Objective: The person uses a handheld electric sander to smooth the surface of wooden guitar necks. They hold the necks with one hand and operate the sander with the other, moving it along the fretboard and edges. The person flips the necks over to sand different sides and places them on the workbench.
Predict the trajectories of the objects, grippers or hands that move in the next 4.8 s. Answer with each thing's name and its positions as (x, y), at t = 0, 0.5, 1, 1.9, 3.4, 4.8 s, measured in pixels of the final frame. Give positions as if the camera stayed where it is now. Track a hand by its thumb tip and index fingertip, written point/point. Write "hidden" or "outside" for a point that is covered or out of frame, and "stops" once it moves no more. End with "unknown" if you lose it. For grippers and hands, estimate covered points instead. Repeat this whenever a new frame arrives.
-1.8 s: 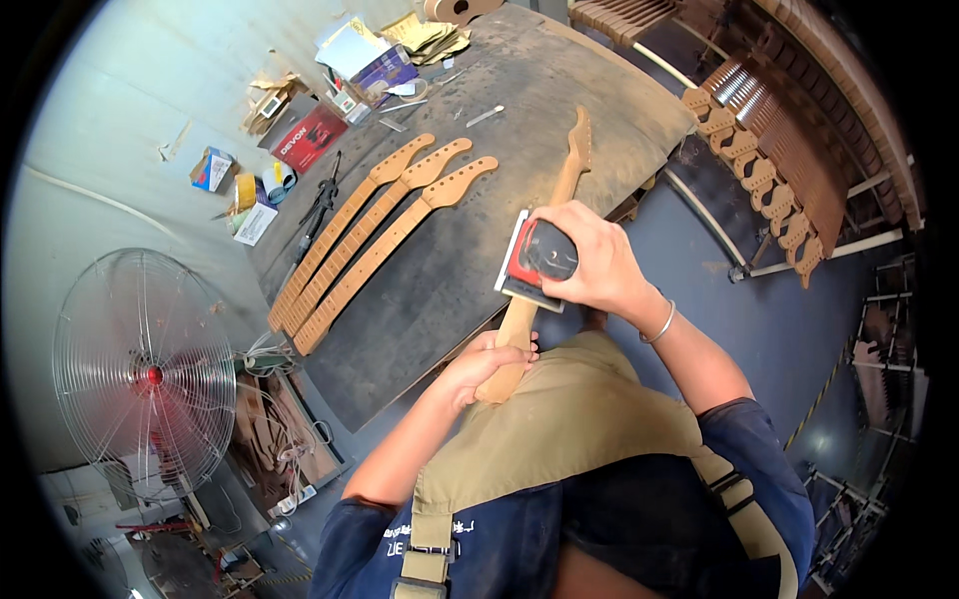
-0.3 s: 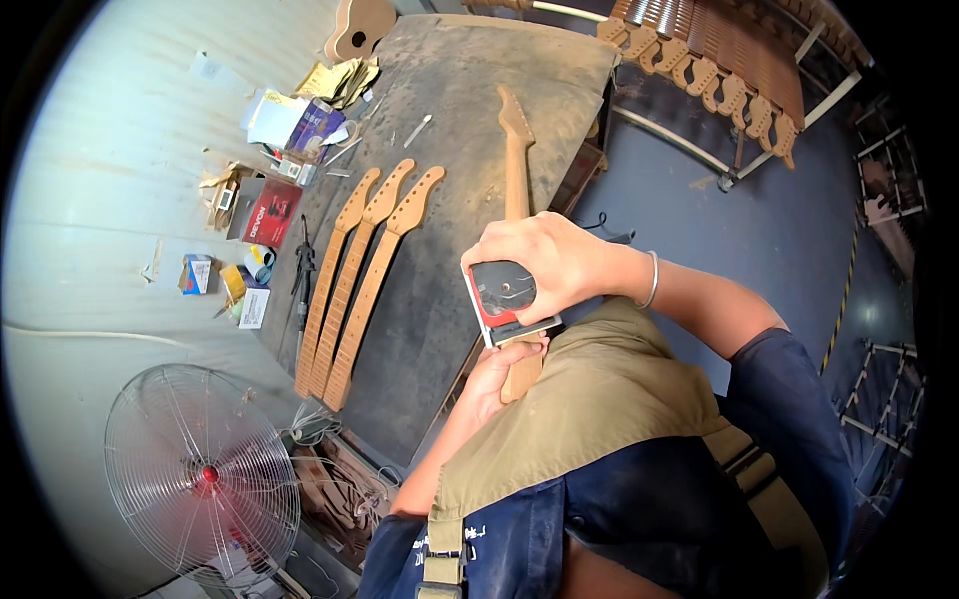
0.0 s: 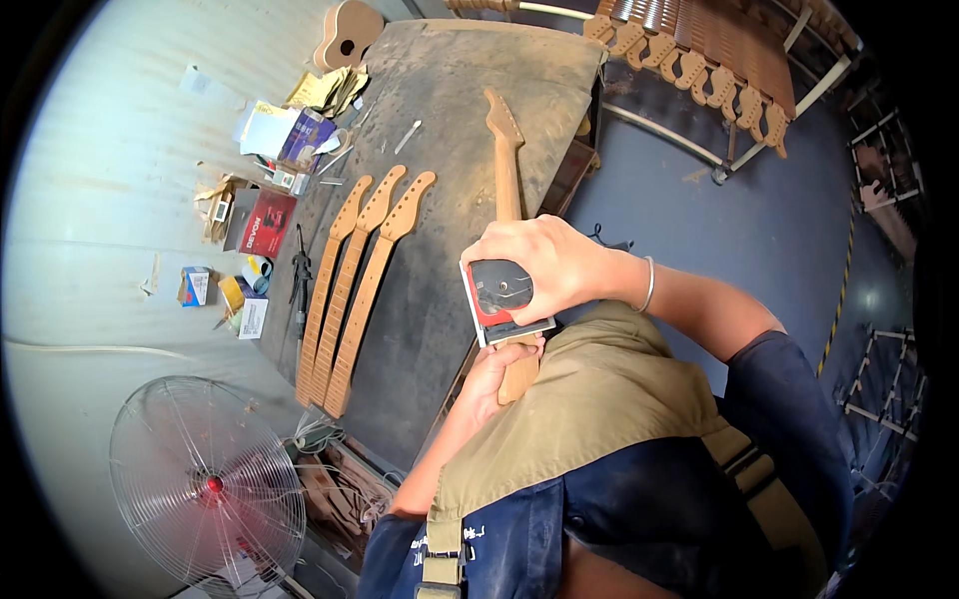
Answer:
red and black electric palm sander: (502, 294) (520, 258) (526, 296) (522, 306) (511, 214) (492, 220)
wooden guitar neck: (511, 240) (509, 243) (508, 245) (507, 247) (503, 259) (500, 269)
left hand: (532, 350)/(536, 332) (537, 343)/(527, 333) (532, 348)/(527, 338) (532, 352)/(527, 339) (537, 339)/(538, 334) (512, 359)/(514, 346)
right hand: (505, 302)/(475, 258) (527, 283)/(505, 232) (532, 306)/(512, 257) (541, 314)/(516, 272) (523, 223)/(494, 185) (484, 225)/(468, 184)

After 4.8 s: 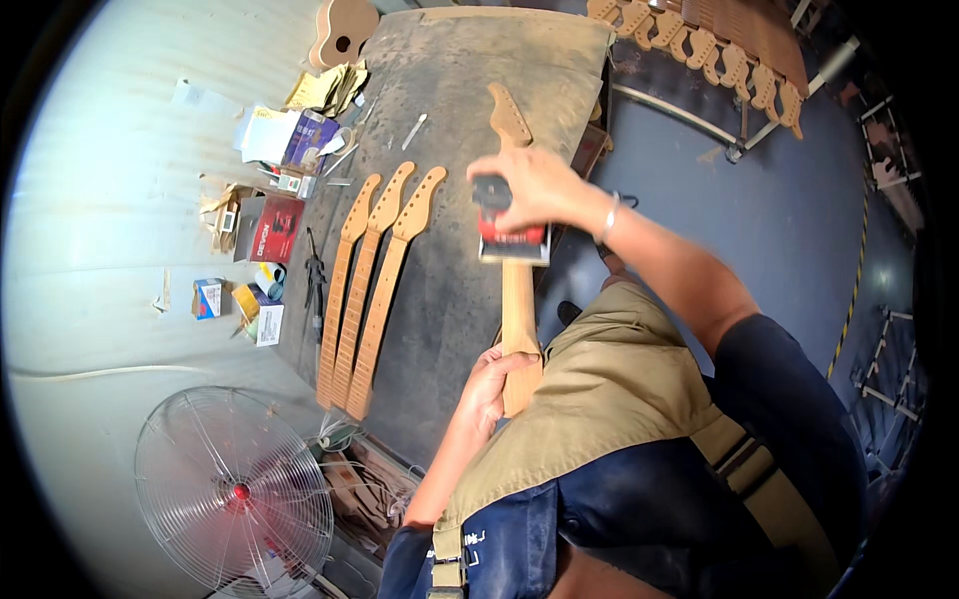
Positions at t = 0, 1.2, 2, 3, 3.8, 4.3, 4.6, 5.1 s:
red and black electric palm sander: (506, 219) (524, 273) (526, 194) (524, 244) (531, 212) (543, 166) (593, 198) (607, 240)
wooden guitar neck: (517, 267) (513, 243) (511, 248) (512, 245) (511, 253) (512, 245) (507, 234) (459, 288)
left hand: (534, 359)/(535, 345) (536, 356)/(528, 335) (525, 360)/(521, 344) (533, 358)/(525, 342) (529, 360)/(525, 345) (530, 353)/(530, 334) (516, 316)/(521, 300) (452, 385)/(423, 369)
right hand: (498, 225)/(478, 182) (525, 286)/(501, 235) (522, 209)/(511, 163) (522, 262)/(506, 211) (534, 229)/(518, 180) (554, 189)/(540, 144) (602, 205)/(598, 160) (618, 243)/(614, 199)

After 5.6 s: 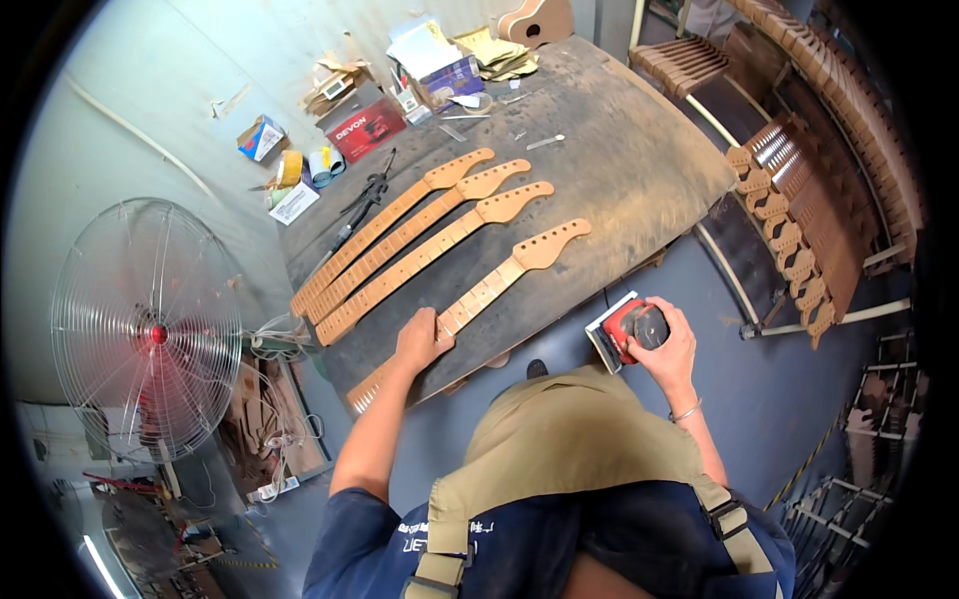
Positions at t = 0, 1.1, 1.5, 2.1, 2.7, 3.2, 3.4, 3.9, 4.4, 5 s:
red and black electric palm sander: (628, 329) (632, 317) (627, 318) (658, 330) (671, 250) (658, 237) (635, 235) (603, 257) (603, 268) (604, 267)
wooden guitar neck: (472, 304) (408, 330) (404, 317) (419, 308) (410, 315) (410, 298) (409, 285) stops
wooden guitar neck: (424, 256) (424, 256) (424, 256) (435, 248) (504, 311) (506, 313) (506, 313) (520, 319) stops
left hand: (453, 338)/(433, 324) (417, 327)/(428, 325) (415, 282)/(413, 281) (418, 270)/(414, 255) (476, 311)/(449, 287) (431, 296)/(425, 273) (486, 275)/(467, 279) (510, 279)/(512, 306) (510, 277)/(515, 302) (511, 275)/(517, 300)
right hand: (636, 340)/(651, 303) (640, 324)/(650, 284) (636, 328)/(650, 289) (663, 341)/(687, 309) (680, 263)/(689, 225) (668, 249)/(664, 210) (646, 248)/(635, 208) (621, 270)/(592, 243) (624, 276)/(589, 255) (626, 276)/(590, 255)

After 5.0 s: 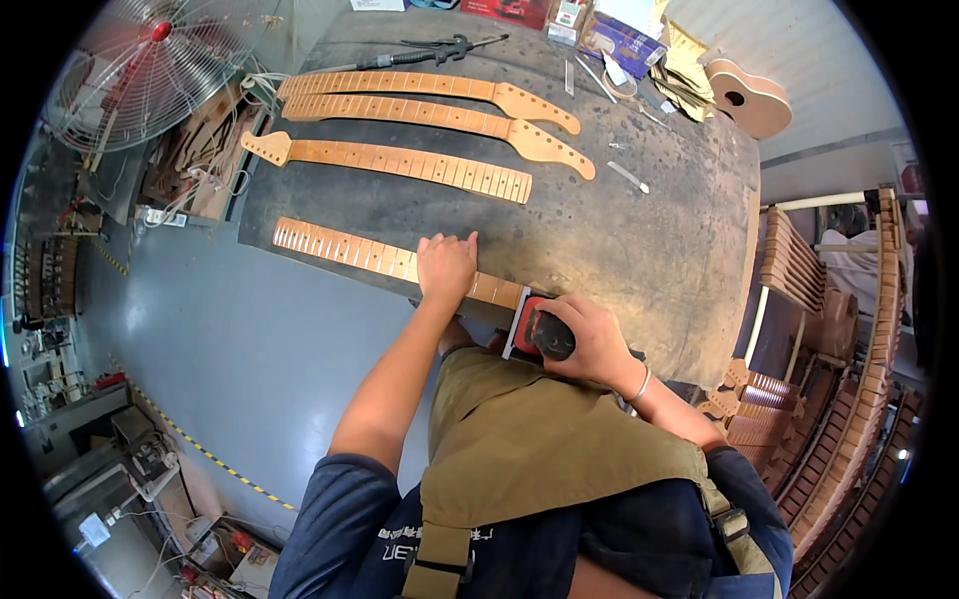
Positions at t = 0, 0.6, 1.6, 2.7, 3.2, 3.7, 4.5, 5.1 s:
red and black electric palm sander: (541, 329) (541, 326) (546, 315) (544, 310) (549, 313) (556, 318) (537, 321) (544, 311)
right hand: (549, 354)/(541, 309) (555, 346)/(546, 302) (563, 325)/(555, 282) (562, 322)/(547, 281) (565, 325)/(552, 279) (570, 328)/(557, 289) (553, 337)/(543, 294) (560, 324)/(543, 279)

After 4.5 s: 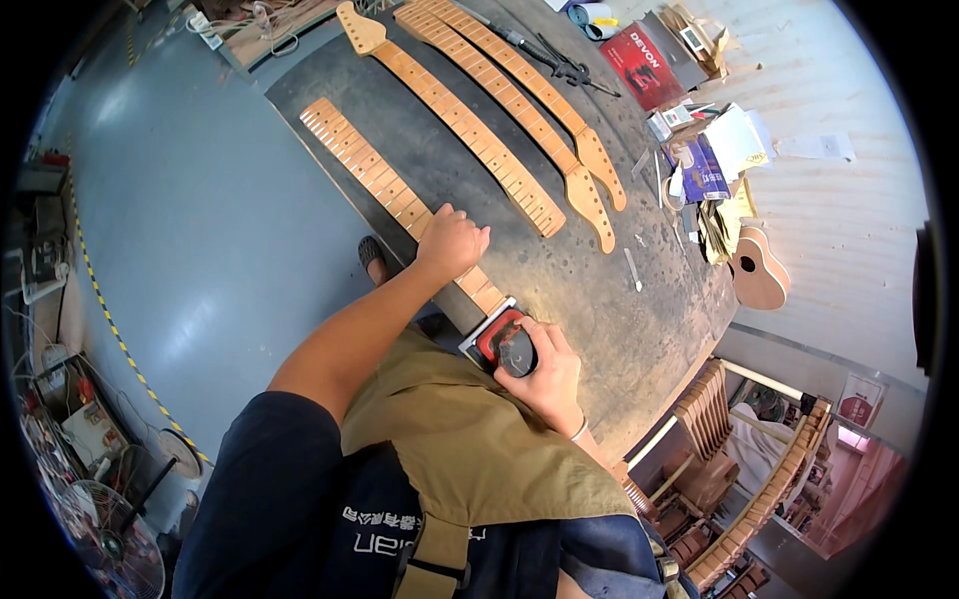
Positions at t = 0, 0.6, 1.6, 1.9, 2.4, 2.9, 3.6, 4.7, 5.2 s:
red and black electric palm sander: (502, 343) (514, 338) (527, 353) (527, 344) (524, 342) (522, 344) (559, 429) (592, 326) (614, 365)
wooden guitar neck: (433, 237) (432, 237) (433, 244) (432, 243) (429, 244) (426, 241) (441, 245) (470, 271) (480, 275)
left hand: (487, 234)/(462, 246) (488, 233)/(461, 245) (483, 234)/(460, 245) (480, 233)/(457, 244) (475, 227)/(451, 238) (468, 221)/(441, 230) (407, 238)/(427, 208) (464, 265)/(443, 249) (464, 264)/(444, 253)
right hand: (507, 364)/(522, 323) (520, 356)/(531, 310) (528, 375)/(542, 334) (525, 366)/(535, 323) (520, 372)/(536, 329) (507, 366)/(529, 334) (553, 439)/(588, 426) (589, 320)/(616, 324) (619, 359)/(643, 367)

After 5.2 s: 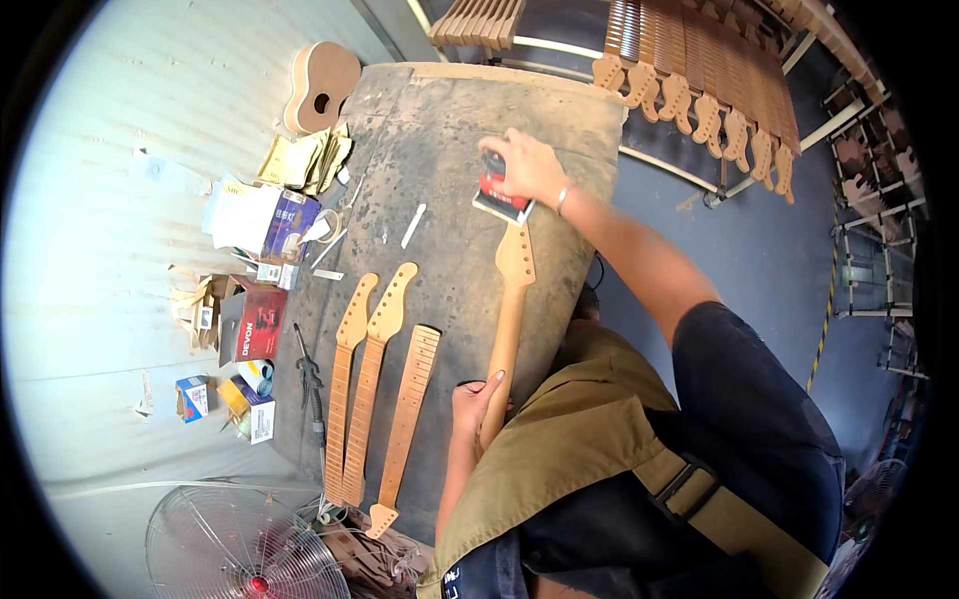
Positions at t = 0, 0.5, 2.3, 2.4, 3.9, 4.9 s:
red and black electric palm sander: (502, 187) (495, 179) (502, 248) (502, 233) (507, 272) (501, 305)
wooden guitar neck: (503, 352) (502, 353) (502, 367) (502, 368) (501, 386) (513, 389)
left hand: (501, 373)/(502, 392) (499, 376)/(499, 395) (500, 383)/(500, 399) (500, 383)/(501, 400) (521, 335)/(504, 341) (515, 348)/(511, 349)
right hand: (493, 187)/(484, 157) (484, 186)/(475, 155) (510, 262)/(479, 234) (505, 247)/(478, 218) (509, 271)/(480, 230) (506, 312)/(465, 281)

